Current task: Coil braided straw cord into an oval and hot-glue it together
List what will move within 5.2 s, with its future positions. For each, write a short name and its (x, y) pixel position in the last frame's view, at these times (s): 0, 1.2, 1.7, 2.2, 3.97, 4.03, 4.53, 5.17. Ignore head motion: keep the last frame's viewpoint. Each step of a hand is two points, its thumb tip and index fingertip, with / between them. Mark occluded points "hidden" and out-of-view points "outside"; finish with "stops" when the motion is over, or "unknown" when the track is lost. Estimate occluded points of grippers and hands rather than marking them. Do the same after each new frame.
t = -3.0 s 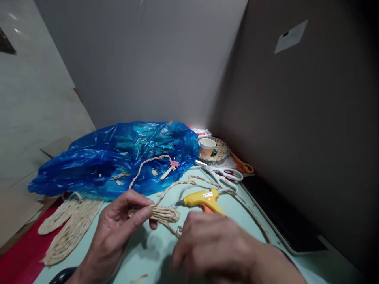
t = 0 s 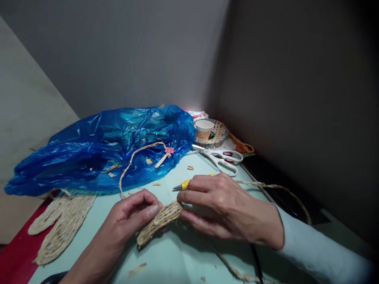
oval coil of braided straw cord: (160, 222) (165, 240) (167, 239) (168, 236) (116, 188) (119, 189) (124, 209) (135, 265)
left hand: (163, 203)/(160, 214) (175, 218)/(174, 224) (172, 216)/(173, 217) (171, 208)/(168, 213) (103, 167)/(117, 161) (104, 168)/(118, 162) (120, 175)/(133, 168) (149, 222)/(150, 212)
right hand: (183, 212)/(182, 209) (185, 214)/(180, 215) (188, 212)/(184, 216) (179, 201)/(170, 201) outside outside (168, 225)/(166, 218) (152, 234)/(152, 210)

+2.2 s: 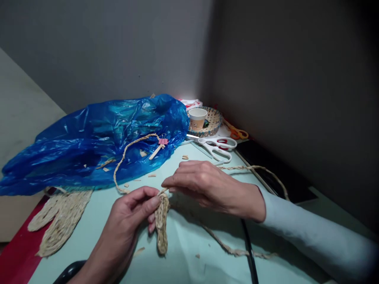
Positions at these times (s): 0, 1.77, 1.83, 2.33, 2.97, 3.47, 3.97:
oval coil of braided straw cord: (162, 222) (108, 182) (111, 182) (117, 201) (126, 250) (142, 222) (137, 208)
left hand: (163, 196)/(162, 201) (90, 162)/(106, 155) (92, 162)/(108, 156) (109, 168)/(124, 160) (135, 210)/(138, 201) (145, 195)/(141, 192) (140, 190)/(131, 181)
right hand: (171, 189)/(162, 190) outside outside (164, 212)/(162, 206) (143, 221)/(143, 199) unknown

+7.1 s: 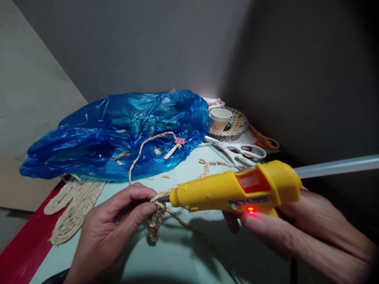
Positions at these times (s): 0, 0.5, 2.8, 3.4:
yellow hot glue gun: (243, 190) (245, 189) (248, 194) (252, 196)
oval coil of braided straw cord: (156, 220) (155, 218) (157, 214) (158, 213)
left hand: (157, 199)/(155, 198) (155, 200)/(153, 196) (157, 190)/(148, 186) (161, 187)/(152, 184)
right hand: (247, 222)/(235, 213) (243, 219)/(235, 222) (250, 223)/(212, 212) (247, 221)/(201, 188)

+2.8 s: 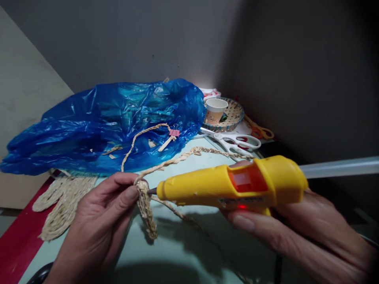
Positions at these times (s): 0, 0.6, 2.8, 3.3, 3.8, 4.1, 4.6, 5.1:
yellow hot glue gun: (240, 186) (242, 187) hidden hidden hidden (252, 131) (214, 177) (173, 223)
oval coil of braided straw cord: (146, 209) (147, 208) (150, 210) (145, 211) (141, 210) (139, 209) (118, 183) (132, 181)
left hand: (145, 185)/(138, 181) (150, 181)/(142, 179) (148, 178)/(143, 177) (145, 176)/(140, 178) (145, 182)/(139, 178) (141, 184)/(137, 179) (111, 162)/(109, 161) (126, 164)/(121, 163)
right hand: (240, 218)/(203, 205) (236, 216)/(191, 183) unknown

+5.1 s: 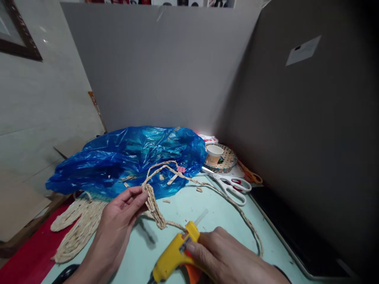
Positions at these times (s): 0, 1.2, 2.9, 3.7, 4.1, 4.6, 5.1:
yellow hot glue gun: (181, 251) (167, 256) stops
oval coil of braided straw cord: (153, 206) (173, 237) (168, 230) (171, 226) (171, 218) (177, 214) (177, 213)
left hand: (151, 191)/(148, 190) (172, 221)/(166, 220) unknown
right hand: (187, 238)/(201, 267) (198, 217)/(190, 218) (182, 233)/(176, 239) (170, 244)/(175, 240) (178, 236)/(177, 235) (188, 231)/(186, 231) (189, 231)/(186, 230)

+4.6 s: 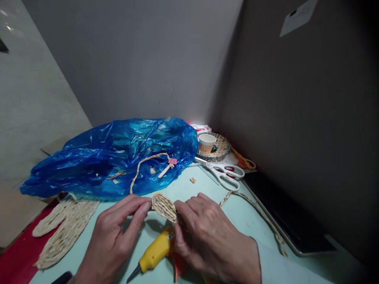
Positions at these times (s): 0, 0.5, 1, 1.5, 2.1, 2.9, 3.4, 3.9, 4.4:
oval coil of braided straw cord: (165, 208) (165, 207) (161, 214) (160, 223) (166, 238) (168, 239) (172, 227) (172, 242) (169, 244)
left hand: (152, 205)/(157, 207) (127, 192)/(120, 206) (146, 196)/(150, 212) (162, 211)/(161, 206) (165, 218)/(161, 201) (168, 220)/(162, 210) (168, 213)/(164, 205) (168, 218)/(167, 218) (165, 219)/(162, 219)
right hand: (177, 224)/(176, 223) (177, 224)/(176, 223) (175, 230)/(169, 220) (167, 238)/(165, 226) (181, 247)/(172, 236) (178, 232)/(165, 237) (183, 220)/(169, 217) (188, 217)/(178, 225) (168, 207)/(161, 205)

